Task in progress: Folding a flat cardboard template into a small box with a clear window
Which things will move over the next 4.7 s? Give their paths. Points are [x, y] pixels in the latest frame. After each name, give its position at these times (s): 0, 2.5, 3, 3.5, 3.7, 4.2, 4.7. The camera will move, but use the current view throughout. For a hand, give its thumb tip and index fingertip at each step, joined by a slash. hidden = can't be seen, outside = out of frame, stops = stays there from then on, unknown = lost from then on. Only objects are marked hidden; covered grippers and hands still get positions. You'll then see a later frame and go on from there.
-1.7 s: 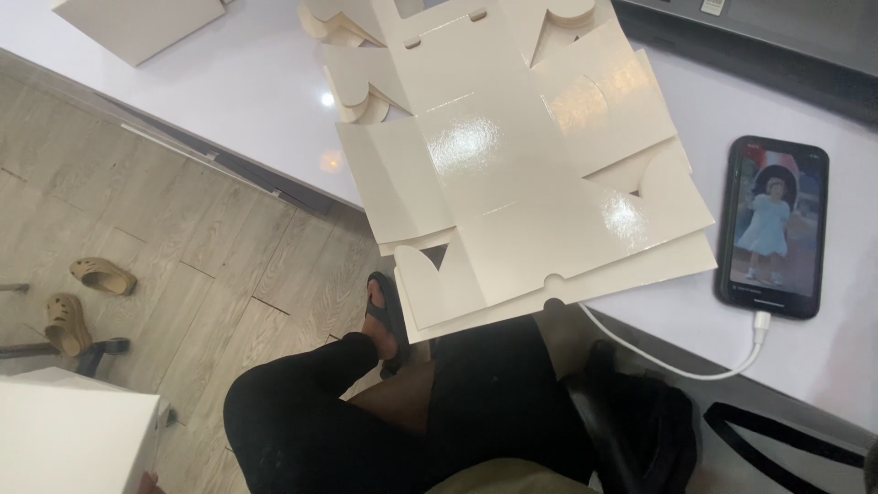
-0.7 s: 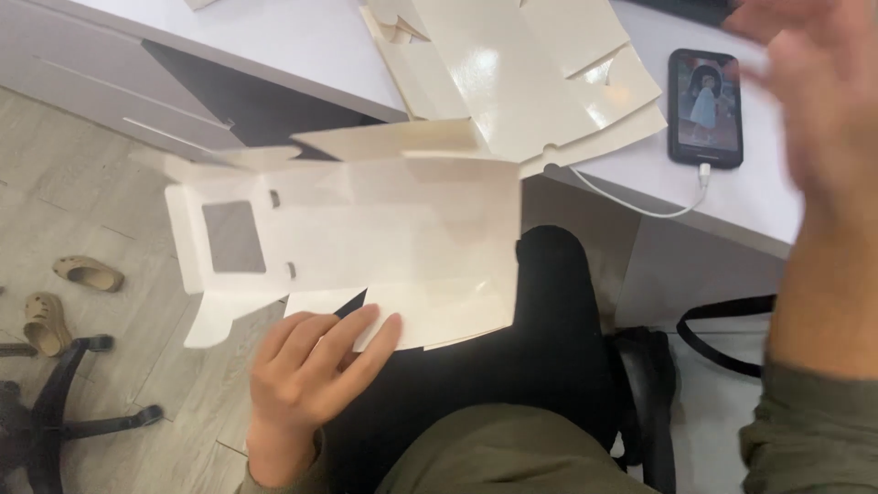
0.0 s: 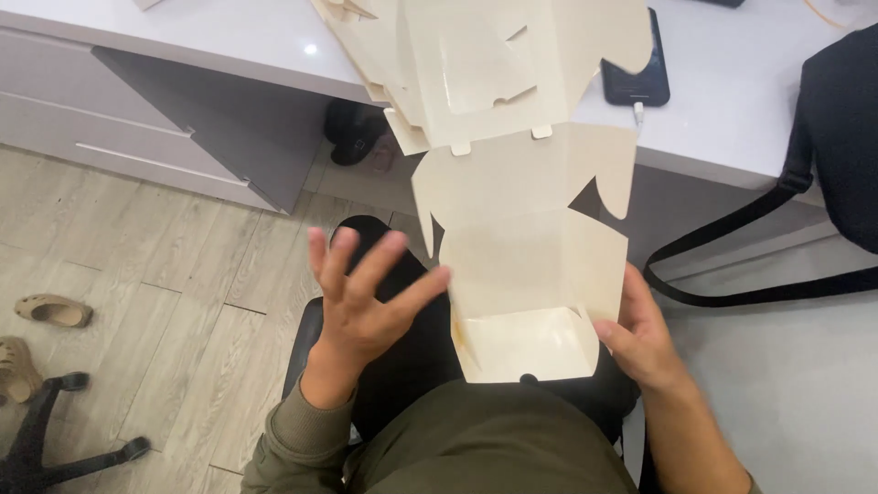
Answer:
white cardboard box template with clear window: [510, 192] hidden hidden hidden hidden hidden [388, 171]
right hand: [600, 323]/[605, 250] [679, 51]/[680, 21] [693, 54]/[703, 32] [674, 57]/[683, 30] [678, 60]/[682, 39] [679, 64]/[680, 50] [684, 67]/[680, 61]

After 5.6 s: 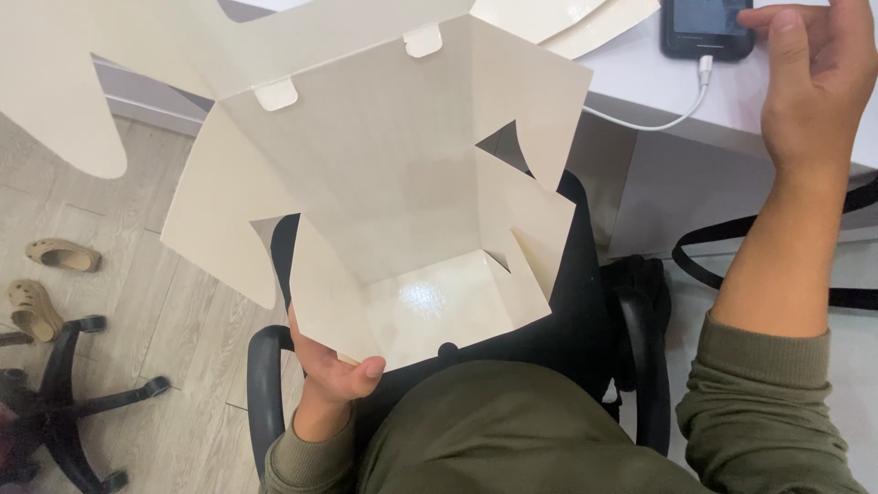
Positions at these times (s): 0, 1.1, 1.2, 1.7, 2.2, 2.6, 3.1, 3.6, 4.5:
right hand: [786, 10]/outside [762, 21]/outside [762, 21]/outside [779, 11]/outside [784, 11]/outside [777, 18]/outside [773, 22]/outside [759, 30]/[753, 14] [782, 19]/outside

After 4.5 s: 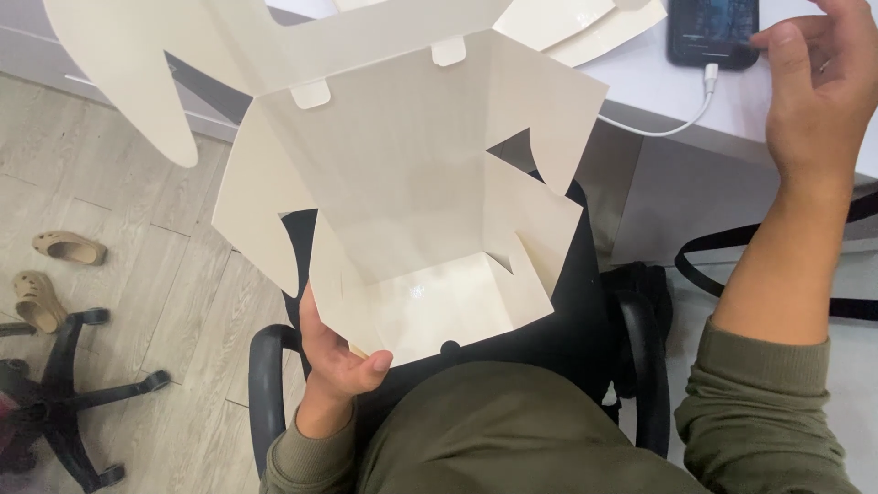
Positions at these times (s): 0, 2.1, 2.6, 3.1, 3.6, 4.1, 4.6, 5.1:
white cardboard box template with clear window: [394, 154] [312, 197] [336, 187] [395, 161] [432, 149] [356, 169] [268, 192] [117, 266]
left hand: [386, 355]/[321, 277] [347, 391]/[269, 329] [356, 385]/[278, 312] [381, 364]/[318, 278] [399, 347]/[344, 259] [366, 363]/[318, 270] [301, 424]/[260, 323] [170, 460]/[133, 430]
right hand: [786, 29]/outside [780, 34]/[751, 47] [779, 30]/outside [777, 34]/outside [783, 28]/outside [509, 352]/[492, 220] [443, 312]/[412, 234] [371, 346]/[341, 264]

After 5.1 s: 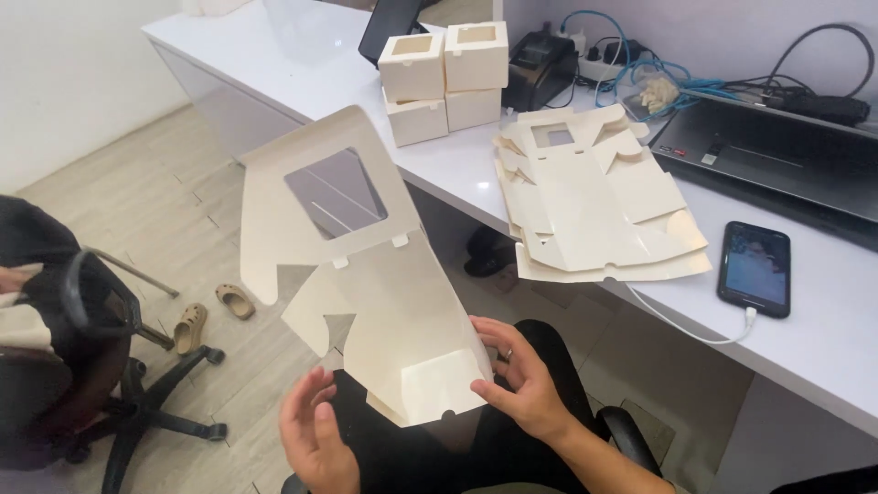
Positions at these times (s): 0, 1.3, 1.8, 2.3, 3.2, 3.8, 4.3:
white cardboard box template with clear window: [381, 281] [451, 347] [436, 328] [427, 388] [359, 422] [393, 410] [398, 411]
left hand: [325, 406]/[316, 378] [483, 404]/[495, 396] [515, 413]/[534, 410] [490, 388]/[519, 392] [431, 450]/[423, 408] [430, 457]/[421, 416] [436, 457]/[431, 419]
right hand: [473, 384]/[474, 329] [529, 470]/[524, 432] [549, 466]/[544, 431] [519, 448]/[529, 409] [847, 290]/[811, 266] [840, 280]/[806, 269] [833, 273]/[798, 271]

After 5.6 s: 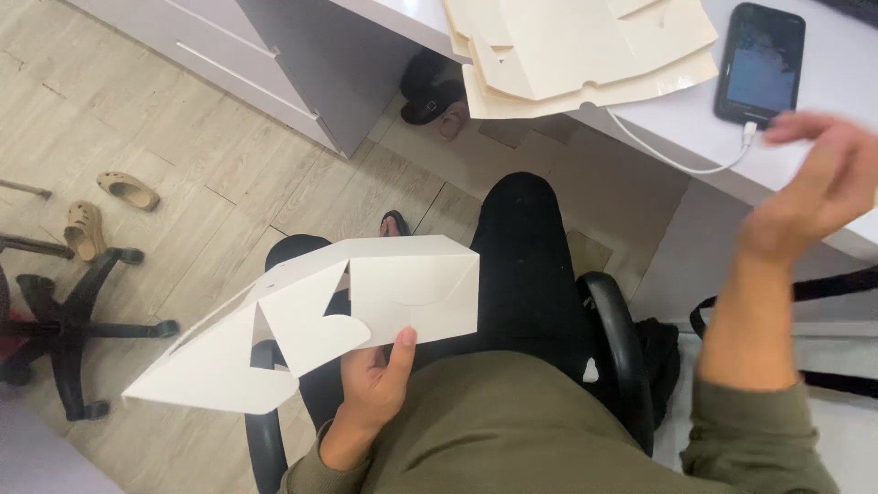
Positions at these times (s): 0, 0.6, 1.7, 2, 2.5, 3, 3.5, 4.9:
white cardboard box template with clear window: [322, 309] [402, 269] [522, 217] [591, 247] [516, 301] [505, 302] [545, 321] [517, 309]
left hand: [410, 334]/[412, 300] [482, 332]/[468, 330] [487, 392]/[447, 235] [463, 353]/[417, 254] [432, 384]/[422, 336] [437, 380]/[424, 336] [463, 372]/[459, 328] [475, 355]/[465, 312]
right hand: [812, 132]/[763, 140] [473, 345]/[494, 253] [559, 340]/[593, 273] [582, 321]/[616, 273] [544, 330]/[562, 318] [522, 322]/[527, 308] [544, 334]/[551, 332] [495, 351]/[514, 311]

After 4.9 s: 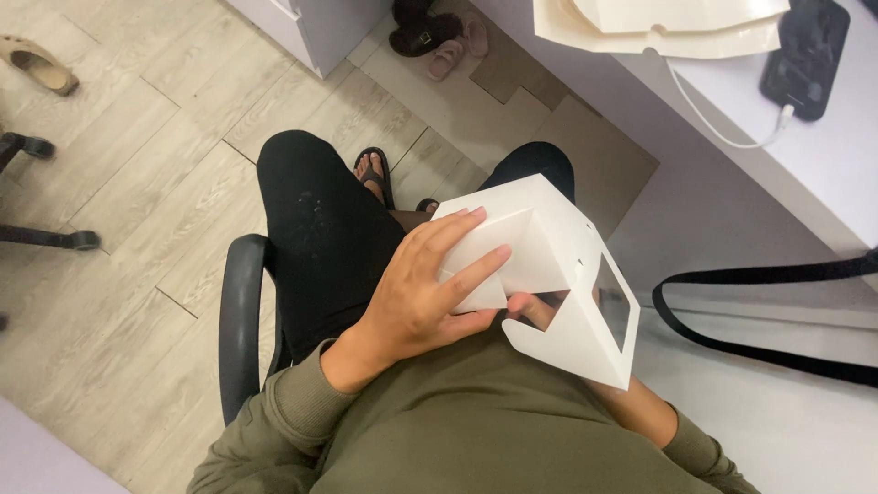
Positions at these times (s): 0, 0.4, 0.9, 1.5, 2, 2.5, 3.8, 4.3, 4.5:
white cardboard box template with clear window: [542, 261] [506, 257] [485, 251] [502, 208] [566, 236] [581, 242] [568, 244] stops
left hand: [501, 302]/[512, 255] [457, 286]/[435, 225] [416, 265]/[350, 195] [464, 209]/[445, 161] [528, 225]/[512, 190] [536, 229]/[531, 200] [530, 234]/[527, 189] [519, 221]/[526, 192] [513, 223]/[525, 195]
right hand: [500, 302]/[524, 263] [484, 280]/[496, 254] [487, 260]/[490, 264] [569, 243]/[532, 189] [586, 263]/[576, 216] [635, 268]/[608, 226] [604, 271]/[593, 233] [621, 267]/[594, 227] [628, 267]/[594, 228]

